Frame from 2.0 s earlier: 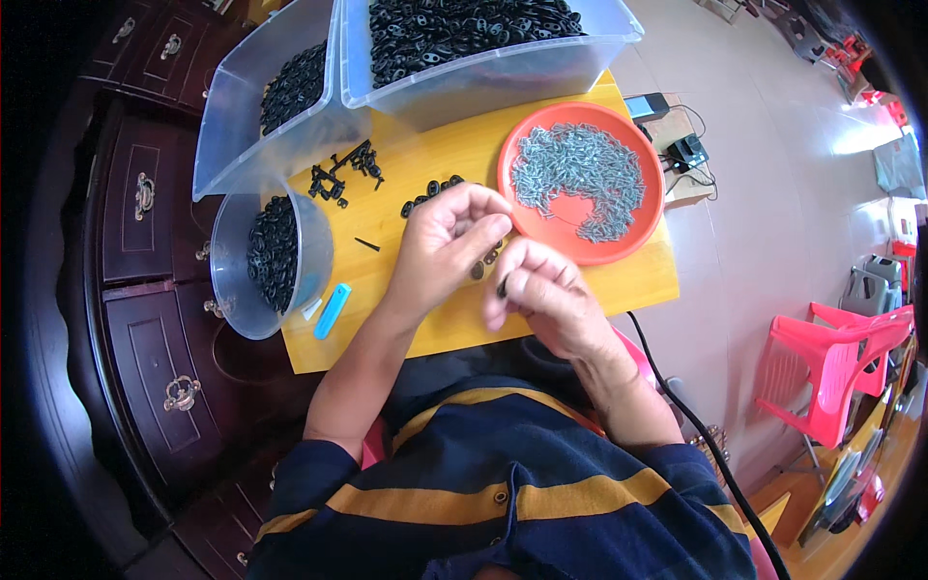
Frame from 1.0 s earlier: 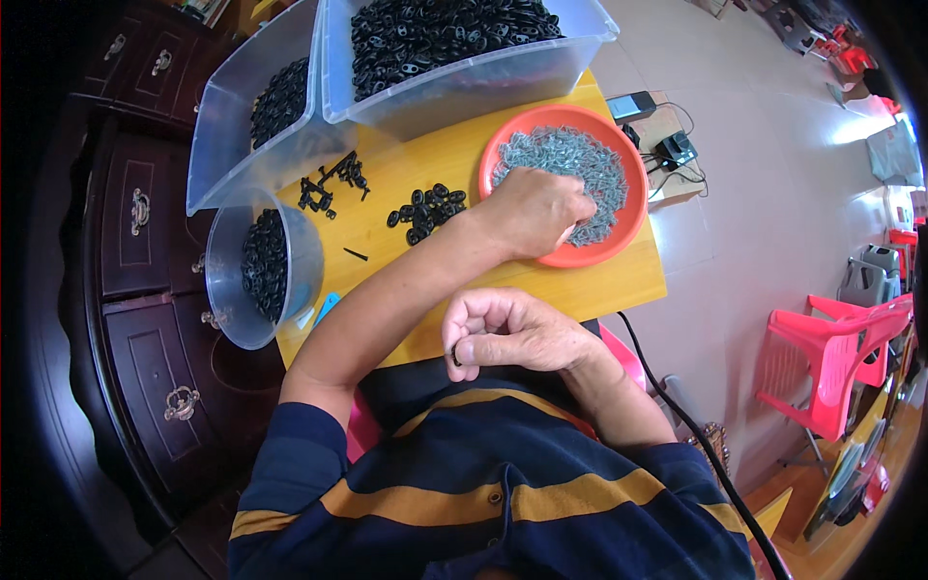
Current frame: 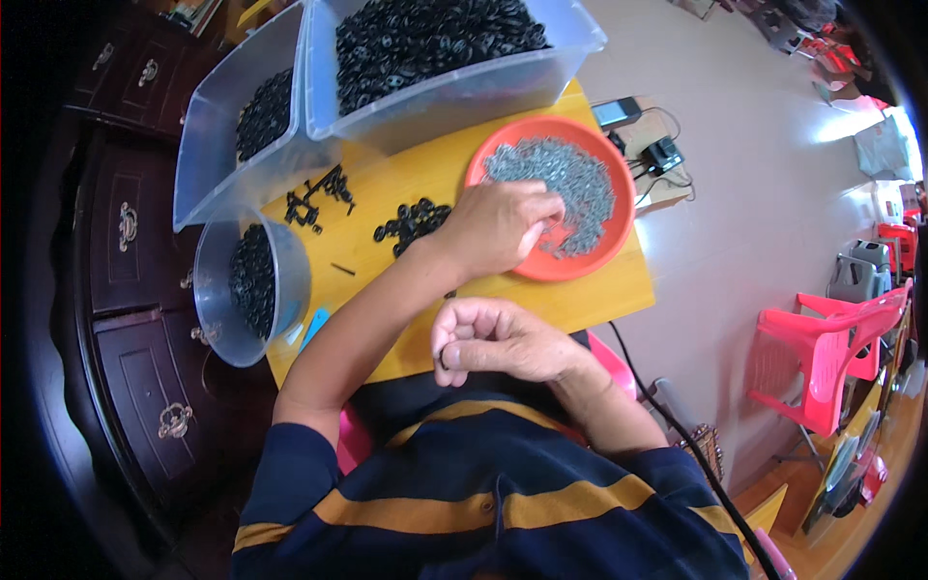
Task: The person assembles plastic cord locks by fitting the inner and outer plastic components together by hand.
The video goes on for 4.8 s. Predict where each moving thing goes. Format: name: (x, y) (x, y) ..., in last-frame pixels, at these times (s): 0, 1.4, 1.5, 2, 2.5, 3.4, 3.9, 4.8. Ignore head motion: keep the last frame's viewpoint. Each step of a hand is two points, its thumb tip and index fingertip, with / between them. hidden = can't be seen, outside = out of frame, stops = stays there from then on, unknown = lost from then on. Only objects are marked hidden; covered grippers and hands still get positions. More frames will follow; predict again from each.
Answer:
left hand: (543, 221)/(551, 216) (475, 289)/(485, 263) (483, 286)/(484, 264) (479, 263)/(472, 260) (478, 274)/(474, 272) (475, 269)/(476, 271) (485, 263)/(485, 270) (425, 281)/(425, 270)
right hand: (446, 355)/(438, 354) (491, 279)/(479, 286) (501, 269)/(492, 277) (501, 260)/(499, 263) (501, 259)/(498, 268) (498, 262)/(497, 269) (509, 251)/(503, 265) (536, 235)/(540, 236)

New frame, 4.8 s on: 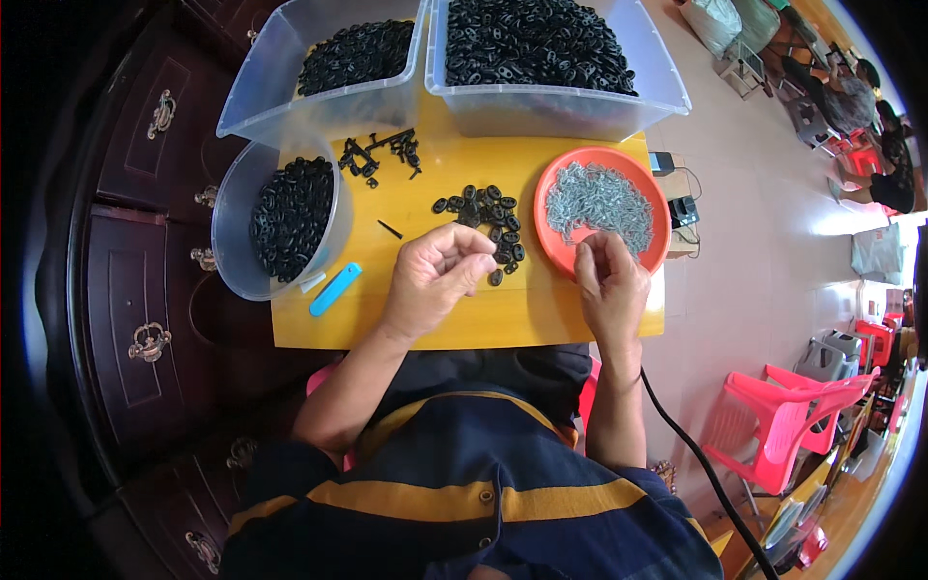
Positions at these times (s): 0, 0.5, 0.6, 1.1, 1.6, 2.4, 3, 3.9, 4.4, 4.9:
black plastic cord lock inner plunger: hidden hidden hidden hidden (517, 273) (516, 276) (516, 281) (554, 256) (556, 255) (563, 251)
black oval cord lock outer shell: (494, 277) (494, 277) (494, 277) (494, 277) hidden hidden hidden (497, 277) (513, 282) (522, 287)
small metal spring: hidden hidden hidden (503, 266) (507, 263) (510, 265) (513, 272) (542, 255) (558, 246) (564, 240)
left hand: (488, 261)/(488, 251) (468, 259)/(476, 254) (470, 262)/(480, 257) (493, 276)/(501, 257) (501, 278)/(508, 251) (501, 275)/(505, 251) (501, 276)/(511, 256) (492, 288)/(493, 265) (495, 285)/(494, 272) (511, 297)/(511, 281)
right hand: (587, 248)/(590, 250) (588, 245)/(588, 244) (573, 253)/(571, 250) (524, 275)/(518, 273) (521, 279)/(516, 259) (518, 285)/(523, 264) (518, 287)/(524, 267) (554, 262)/(565, 242) (555, 260)/(561, 249) (565, 256)/(571, 245)

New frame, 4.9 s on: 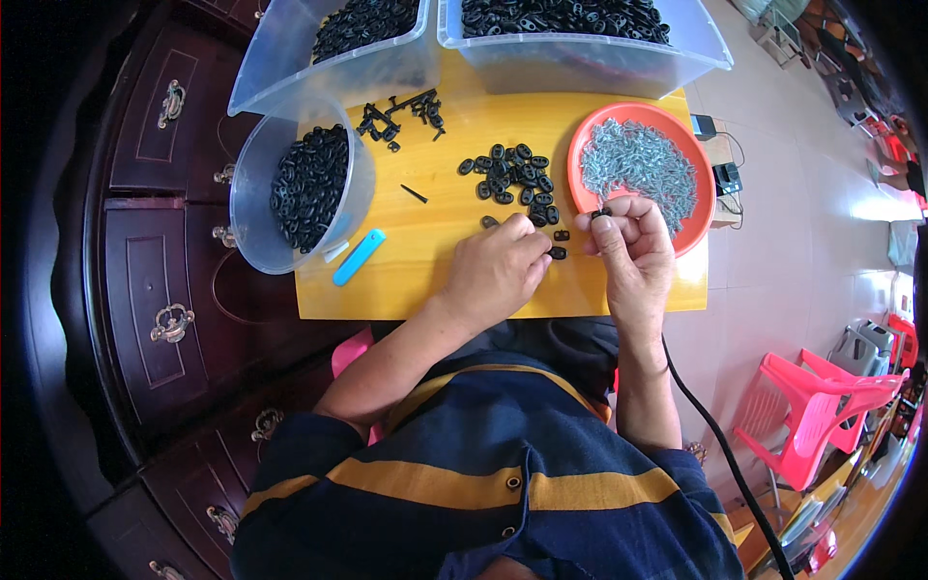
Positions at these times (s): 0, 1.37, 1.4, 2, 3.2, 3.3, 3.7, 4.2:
black plastic cord lock inner plunger: (600, 213) (602, 212) (601, 212) (566, 231) (557, 237) (557, 239) (571, 226) (571, 229)
black oval cord lock outer shell: (557, 252) (552, 250) (549, 247) (530, 220) (547, 236) (549, 239) (566, 227) (563, 230)
small metal spring: (600, 202) (602, 202) (601, 202) (559, 223) hidden hidden hidden hidden
left hand: (545, 263)/(544, 246) (547, 259)/(549, 252) (543, 258)/(546, 251) (530, 237)/(536, 207) (541, 251)/(562, 225) (544, 251)/(564, 227) (565, 239)/(576, 194) (562, 244)/(575, 208)
right hand: (602, 219)/(608, 207) (604, 218)/(608, 206) (604, 218)/(608, 206) (570, 239)/(568, 224) (560, 243)/(555, 234) (559, 242)/(554, 235) (580, 228)/(567, 227) (590, 225)/(574, 226)

